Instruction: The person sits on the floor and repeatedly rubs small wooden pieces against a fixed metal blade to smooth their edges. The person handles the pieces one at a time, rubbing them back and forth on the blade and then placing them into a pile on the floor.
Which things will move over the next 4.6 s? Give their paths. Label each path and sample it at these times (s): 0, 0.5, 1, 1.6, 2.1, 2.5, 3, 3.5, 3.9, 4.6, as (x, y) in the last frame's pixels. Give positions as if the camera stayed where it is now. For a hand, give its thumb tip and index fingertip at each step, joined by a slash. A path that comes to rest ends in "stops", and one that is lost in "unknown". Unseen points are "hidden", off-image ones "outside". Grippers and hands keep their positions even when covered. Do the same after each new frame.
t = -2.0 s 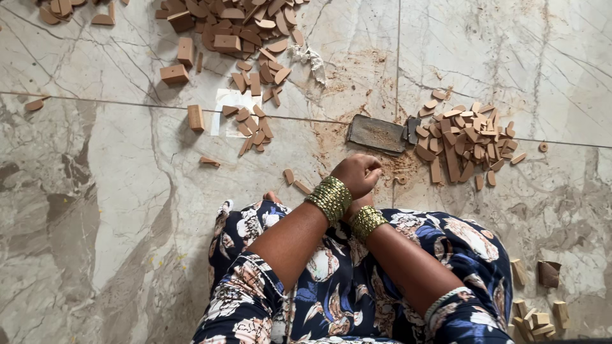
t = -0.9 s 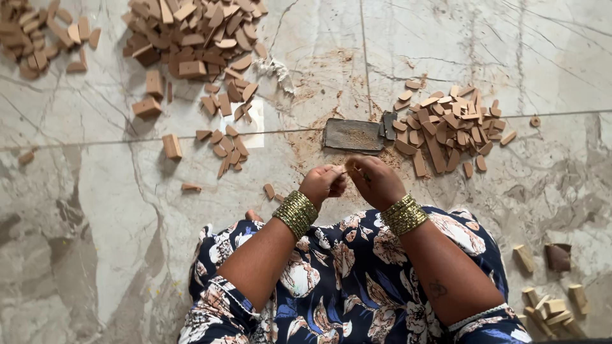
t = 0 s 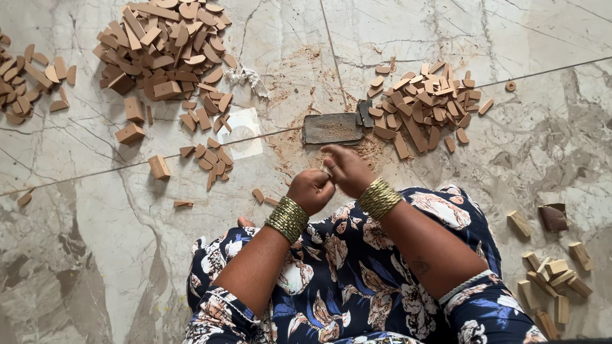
small folded sandpaper piece: (329, 164) (338, 157) hidden hidden hidden hidden hidden hidden hidden (341, 132)
small flat wooden piece: (327, 173) (340, 173) (326, 170) hidden hidden hidden hidden hidden hidden hidden
thin rounded wooden piece: hidden hidden hidden hidden hidden (326, 167) (325, 161) (325, 155) stops
left hand: (329, 183)/(325, 189) (333, 179)/(333, 181) (331, 176)/(328, 172) (320, 155)/(315, 148) (319, 151)/(315, 146) (326, 174)/(326, 175) (326, 170)/(325, 176) (319, 159)/(318, 160) (319, 154)/(320, 152) (323, 157)/(321, 151)
right hand: (326, 160)/(325, 151) (342, 147)/(336, 146) (326, 162)/(322, 167) (412, 100)/(431, 84) (317, 194)/(321, 194) (330, 174)/(329, 165) (316, 161)/(309, 150) (326, 138)/(321, 130) (353, 112)/(350, 113) (339, 124)/(339, 123)

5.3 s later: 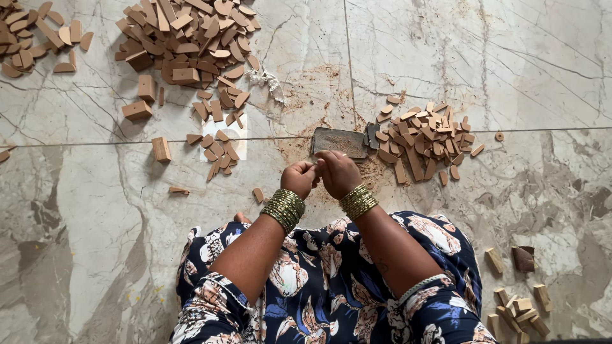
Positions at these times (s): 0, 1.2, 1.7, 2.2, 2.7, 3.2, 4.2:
narrow wooden strip: hidden hidden hidden hidden (326, 168) (323, 154) (332, 165)
left hand: (317, 164)/(318, 169) (301, 129)/(304, 125) (343, 163)/(338, 163) (334, 174)/(334, 176) (319, 170)/(319, 175) (319, 160)/(321, 153) (328, 172)/(328, 168)
right hand: (322, 158)/(321, 155) (311, 176)/(309, 177) (341, 188)/(338, 181) (338, 156)/(337, 144) (341, 138)/(339, 131) (347, 141)/(343, 136) (357, 134)/(346, 133)

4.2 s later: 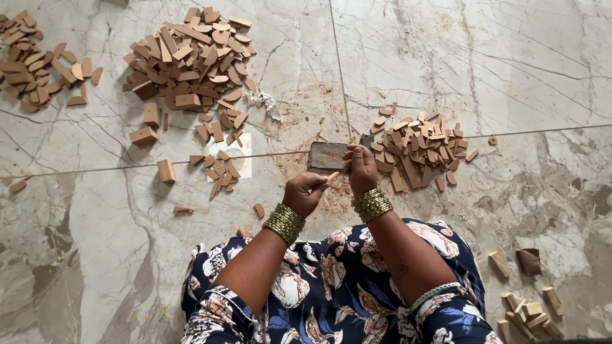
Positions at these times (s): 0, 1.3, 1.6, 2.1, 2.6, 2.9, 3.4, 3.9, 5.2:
small folded sandpaper piece: (347, 163) hidden hidden hidden hidden (335, 198) (339, 184) hidden (347, 164)
small half-oval wooden piece: (259, 210) (259, 210) (259, 210) (259, 210) (284, 202) (300, 197) (326, 188) (325, 184) (322, 175)
left hand: (328, 185)/(327, 180) (316, 179)/(317, 172) (326, 187)/(326, 173) (307, 152)/(293, 142) (330, 158)/(315, 145) (332, 162)/(325, 156) (330, 181)/(334, 190) (324, 187)/(327, 190) (318, 177)/(325, 183)
right hand: (353, 146)/(343, 146) (322, 171)/(325, 167) (389, 134)/(386, 141) (318, 193)/(317, 188) (282, 223)/(278, 207) (326, 205)/(330, 183) (328, 190)/(331, 177) (328, 167)/(325, 165) (349, 152)/(345, 151)

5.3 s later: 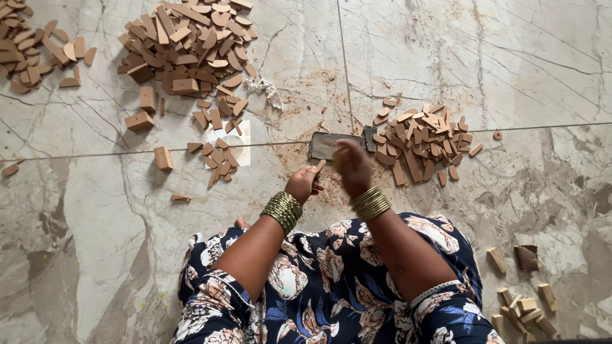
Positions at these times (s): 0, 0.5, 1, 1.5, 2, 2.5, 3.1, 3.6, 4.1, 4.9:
small folded sandpaper piece: (338, 161) (344, 157) (344, 164) (338, 168) (331, 173) (324, 177) hidden hidden hidden hidden
small half-oval wooden piece: (319, 166) (326, 165) (333, 171) (328, 171) (323, 172) (317, 172) (325, 174) (326, 175) (324, 181) (316, 186)
left hand: (316, 166)/(322, 174) (321, 168)/(327, 176) (329, 174)/(336, 179) (314, 163)/(321, 175) (321, 175)/(321, 178) (317, 168)/(320, 174) (318, 175)/(319, 175) (318, 174)/(319, 170) (316, 175)/(318, 182) (310, 170)/(315, 185)
right hand: (340, 150)/(336, 145) (347, 144)/(338, 142) (348, 142)/(332, 148) (316, 172)/(318, 163) (315, 185)/(312, 160) (326, 179)/(314, 159) (334, 172)/(326, 163) (336, 178)/(327, 166) (332, 179)/(319, 164) (317, 182)/(310, 160)

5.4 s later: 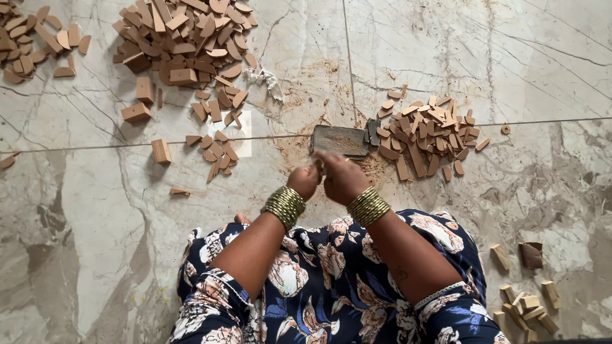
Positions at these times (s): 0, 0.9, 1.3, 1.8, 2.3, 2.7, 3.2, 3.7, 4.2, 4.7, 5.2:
small folded sandpaper piece: hidden (338, 164) (330, 170) (333, 172) (328, 170) (333, 164) hidden hidden hidden hidden (342, 186)
small half-oval wooden piece: (318, 167) (324, 166) (325, 167) (327, 173) (322, 171) (321, 163) (332, 166) (325, 165) hidden hidden hidden
left hand: (317, 161)/(319, 181) (318, 158)/(324, 171) (325, 167)/(325, 167) (326, 178)/(330, 175) (322, 175)/(325, 171) (319, 167)/(320, 168) (332, 177)/(334, 179) (318, 166)/(323, 179) (338, 173)/(336, 172) (246, 142)/(223, 137) (237, 148)/(234, 148)
right hand: (330, 172)/(319, 151) (337, 168)/(329, 151) (327, 176)/(322, 155) (326, 179)/(320, 166) (321, 177)/(318, 166) (327, 172)/(322, 156) (337, 148)/(318, 163) (327, 161)/(328, 164) (357, 146)/(360, 145) (345, 203)/(344, 183) (334, 195)/(334, 175)

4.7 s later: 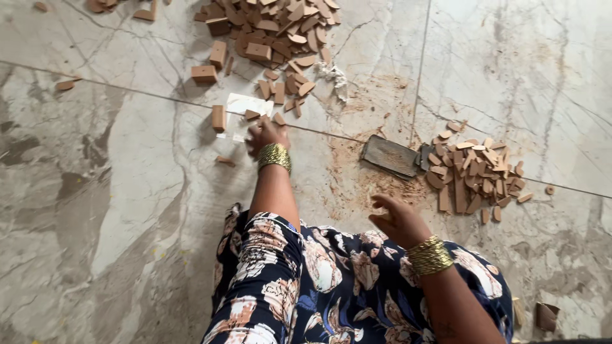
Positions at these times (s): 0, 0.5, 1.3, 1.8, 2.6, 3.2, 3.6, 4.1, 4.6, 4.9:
small folded sandpaper piece: hidden (370, 200) hidden hidden (377, 183) (381, 174) (379, 176) (378, 179) (379, 174) hidden
tapered flat wooden piece: hidden hidden hidden hidden (381, 181) (392, 194) (386, 188) (378, 180) (386, 191) (374, 192)
left hand: (286, 131)/(266, 120) (277, 134)/(273, 134) (356, 170)/(375, 177) (356, 169)/(360, 176) (363, 168)/(365, 188) (375, 180)/(371, 198) (362, 174)/(364, 194) (362, 174)/(358, 191) (367, 182)/(365, 199) (358, 169)/(357, 191)
right hand: (372, 217)/(374, 197) (361, 206)/(365, 187) (361, 176)/(361, 157) (364, 177)/(364, 159) (386, 164)/(375, 159) (388, 162)/(379, 162) (369, 174)/(361, 170) (384, 165)/(371, 161) (384, 161)/(371, 164) (369, 169)/(362, 176)

